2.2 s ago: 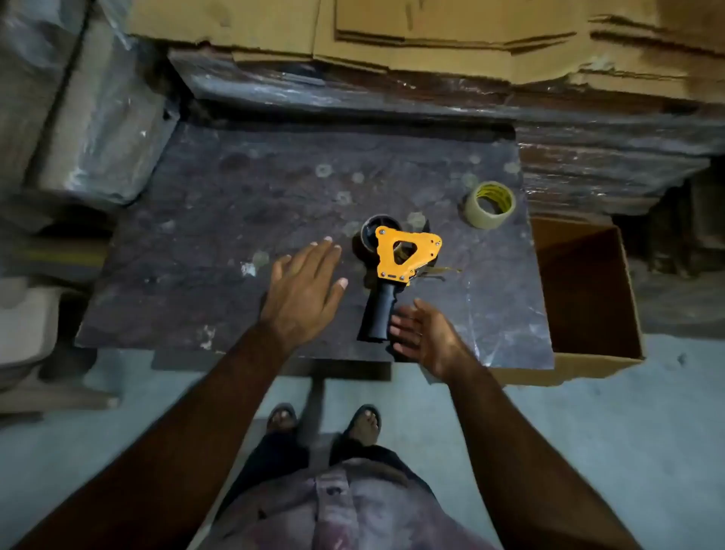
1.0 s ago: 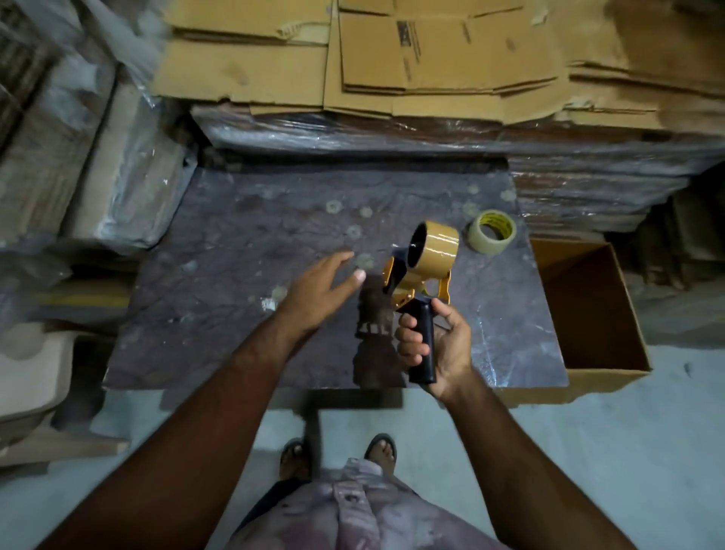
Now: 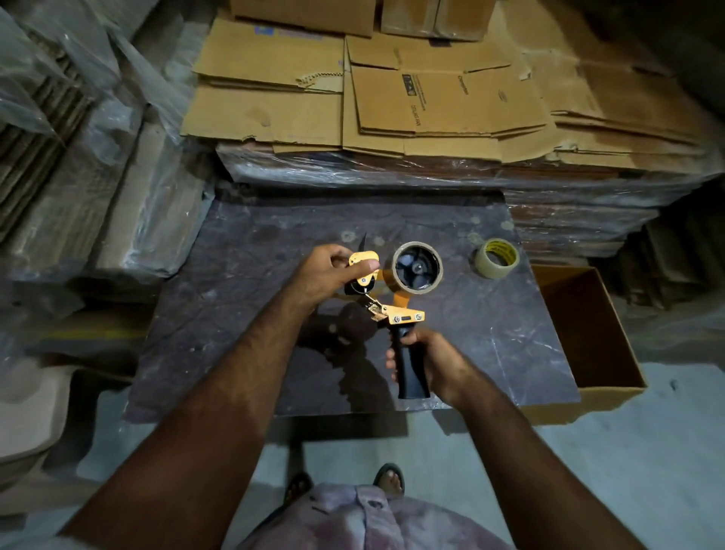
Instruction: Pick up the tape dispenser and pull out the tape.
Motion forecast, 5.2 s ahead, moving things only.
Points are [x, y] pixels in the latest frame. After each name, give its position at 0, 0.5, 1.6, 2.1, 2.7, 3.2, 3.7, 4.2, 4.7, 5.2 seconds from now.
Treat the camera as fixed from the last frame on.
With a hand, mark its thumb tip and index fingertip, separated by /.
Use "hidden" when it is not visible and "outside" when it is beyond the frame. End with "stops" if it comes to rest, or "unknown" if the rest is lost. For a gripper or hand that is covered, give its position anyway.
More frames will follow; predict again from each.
yellow and black tape dispenser: [397, 310] [397, 320] [470, 333] [489, 342] [478, 331] [466, 306] [451, 302] [411, 261] [371, 263] [364, 273]
nearly empty brown tape roll: [416, 268] [424, 280] [503, 312] [529, 318] [512, 296] [504, 260] [477, 252] [446, 209] [403, 214] [397, 224]
left hand: [379, 262]/[363, 264] [377, 262]/[367, 266] [372, 231]/[365, 231] [430, 308]/[425, 299] [418, 267]/[411, 253] [386, 249]/[383, 238] [367, 238]/[357, 211] [380, 238]/[358, 198] [340, 253]/[330, 201] [310, 242]/[320, 199]
right hand: [402, 344]/[388, 346] [398, 347]/[386, 353] [470, 360]/[463, 372] [492, 372]/[485, 386] [478, 359]/[472, 374] [461, 332]/[459, 351] [449, 329]/[448, 349] [410, 288]/[403, 305] [371, 288]/[362, 303] [367, 298]/[357, 314]

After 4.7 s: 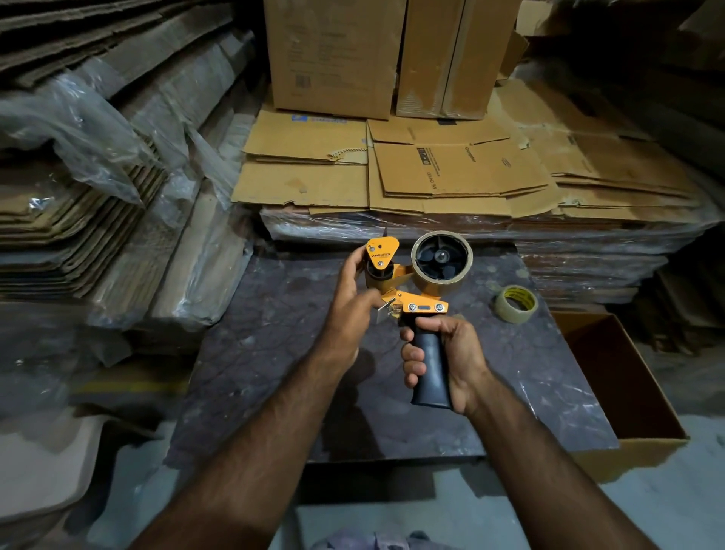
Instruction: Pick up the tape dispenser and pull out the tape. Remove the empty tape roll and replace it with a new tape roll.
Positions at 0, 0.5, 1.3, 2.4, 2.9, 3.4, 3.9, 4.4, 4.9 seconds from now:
yellow and black tape dispenser: [413, 302] [408, 310] [444, 339] [482, 348] [440, 367] [425, 349] [422, 360] stops
nearly empty brown tape roll: [441, 260] [437, 268] [466, 300] [495, 310] [452, 336] [439, 321] [435, 332] [434, 331] [443, 311]
left hand: [385, 294]/[373, 252] [359, 285]/[364, 250] [452, 325]/[490, 270] [480, 340]/[504, 280] [426, 338]/[425, 312] [418, 319]/[415, 307] [433, 325]/[419, 330] [426, 326]/[415, 321] [443, 296]/[425, 303]
right hand: [413, 324]/[407, 337] [410, 333]/[402, 347] [439, 362]/[435, 378] [481, 371]/[481, 386] [440, 383]/[438, 396] [445, 355]/[456, 361] [441, 334]/[446, 339] [443, 330]/[454, 331] [449, 305]/[458, 313]

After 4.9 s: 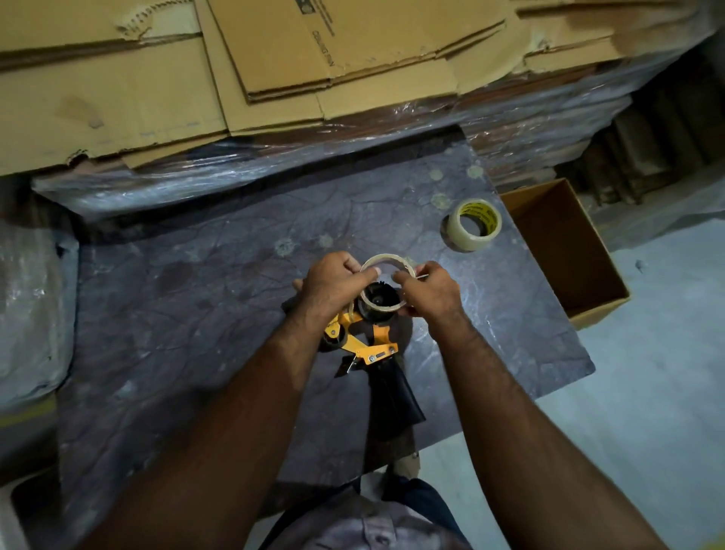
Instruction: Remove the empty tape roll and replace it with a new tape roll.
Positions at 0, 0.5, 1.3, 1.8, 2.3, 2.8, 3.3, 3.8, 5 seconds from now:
nearly empty brown tape roll: [386, 282] [381, 232] [382, 215] [379, 226] stops
full clear tape roll: [473, 225] [473, 225] [474, 220] [467, 228] [372, 283] [345, 313] [369, 283] [429, 306] [378, 296]
left hand: [382, 264]/[359, 276] [363, 216]/[353, 219] [436, 224]/[417, 215] [414, 259]/[401, 243] [369, 314]/[354, 261] [316, 325]/[310, 311] [307, 267]/[315, 269] [303, 270]/[334, 281] [387, 325]/[359, 288]
right hand: [393, 273]/[407, 277] [376, 263]/[397, 202] [451, 231]/[468, 194] [474, 242]/[466, 236] [389, 288]/[383, 276] [360, 325]/[352, 312] [399, 297]/[392, 275] [438, 322]/[460, 316] [371, 327]/[386, 266]

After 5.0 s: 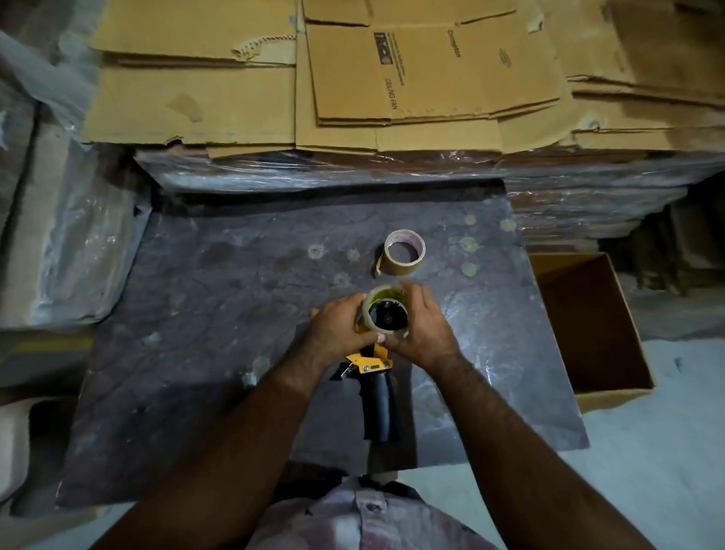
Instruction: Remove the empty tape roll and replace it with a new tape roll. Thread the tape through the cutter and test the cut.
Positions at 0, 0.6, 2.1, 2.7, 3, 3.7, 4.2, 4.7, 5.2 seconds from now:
yellow and black tape dispenser: [369, 363] [369, 363] [368, 377] [367, 376] [379, 369] [348, 355] [289, 459] [327, 543] outside
full clear tape roll: [386, 312] [386, 318] [381, 334] [383, 338] [395, 320] [370, 265] [363, 364] [420, 442] [542, 460]
left hand: [387, 339]/[371, 301] [373, 337]/[372, 285] [334, 352]/[333, 322] [316, 406]/[327, 349] [329, 398]/[332, 336] [349, 303]/[319, 234] [254, 367]/[250, 373] [263, 404]/[250, 414] [301, 431]/[301, 438]
right hand: [372, 337]/[400, 288] [386, 342]/[403, 287] [406, 362]/[416, 351] [375, 394]/[354, 410] [381, 389]/[384, 407] [340, 390]/[343, 422] [288, 463]/[268, 508] [326, 520]/outside [423, 528]/outside

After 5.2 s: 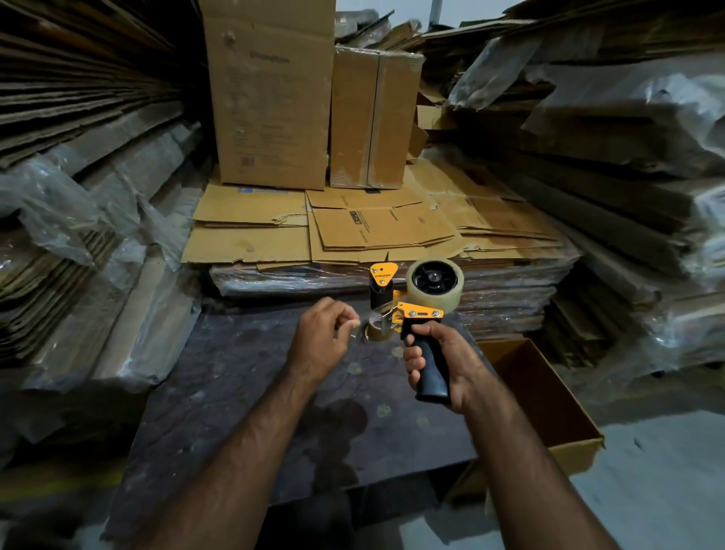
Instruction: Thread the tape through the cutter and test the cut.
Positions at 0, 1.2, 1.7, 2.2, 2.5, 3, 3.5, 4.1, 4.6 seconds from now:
yellow and black tape dispenser: [417, 308] [424, 314] [423, 303] [412, 316] [406, 312] [395, 323] [402, 322] [404, 358] [448, 376]
full clear tape roll: [435, 282] [430, 281] [436, 275] [428, 269] [365, 301] [354, 346] [360, 318] [411, 310] [462, 328]
left hand: [353, 323]/[354, 322] [354, 273]/[355, 260] [401, 322]/[375, 257] [358, 252]/[371, 267] [370, 245]/[367, 269] [386, 305]/[370, 270] [352, 256]/[357, 285] [350, 327]/[354, 325] [376, 329]/[384, 336]
right hand: [408, 331]/[409, 340] [422, 338]/[425, 351] [421, 325]/[422, 337] [415, 327]/[412, 354] [408, 332]/[419, 335] [393, 352]/[422, 332] [401, 338]/[406, 350] [419, 349]/[414, 390] [463, 369]/[455, 408]

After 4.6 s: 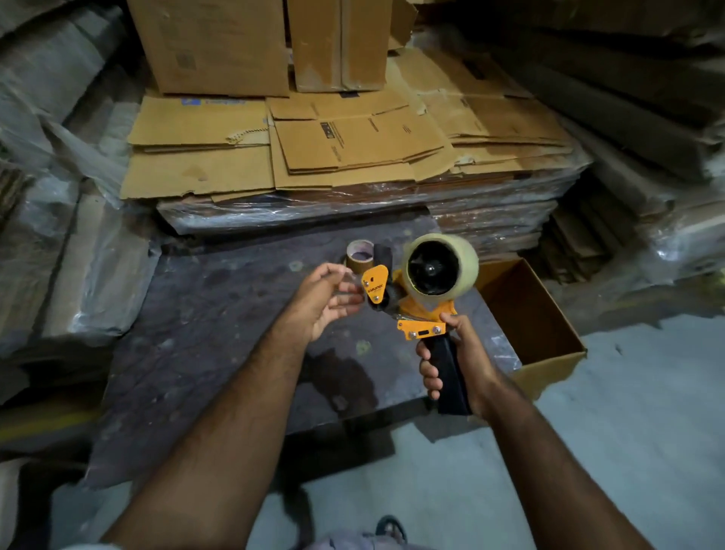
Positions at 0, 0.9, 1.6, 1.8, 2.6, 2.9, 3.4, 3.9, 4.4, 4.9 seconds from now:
yellow and black tape dispenser: [420, 323] [500, 381] [506, 389] [523, 417] [523, 424] [532, 435] [515, 431] [537, 459] [565, 356] [465, 273]
full clear tape roll: [438, 266] [485, 352] [498, 356] [517, 386] [522, 392] [544, 397] [531, 396] [563, 427] [606, 329] [491, 218]
left hand: [342, 269]/[350, 277] [457, 327]/[453, 320] [452, 348]/[455, 337] [474, 355]/[458, 334] [473, 370]/[476, 331] [489, 366]/[476, 330] [486, 368]/[477, 336] [490, 369]/[477, 337] [466, 315]/[462, 305] [379, 266]/[390, 274]
right hand: [439, 315]/[428, 358] [494, 395]/[510, 412] [502, 402]/[513, 419] [520, 432]/[533, 448] [523, 441]/[525, 448] [530, 462]/[541, 465] [506, 458]/[523, 464] [520, 483]/[535, 493] [542, 374]/[554, 389] [450, 298]/[459, 313]

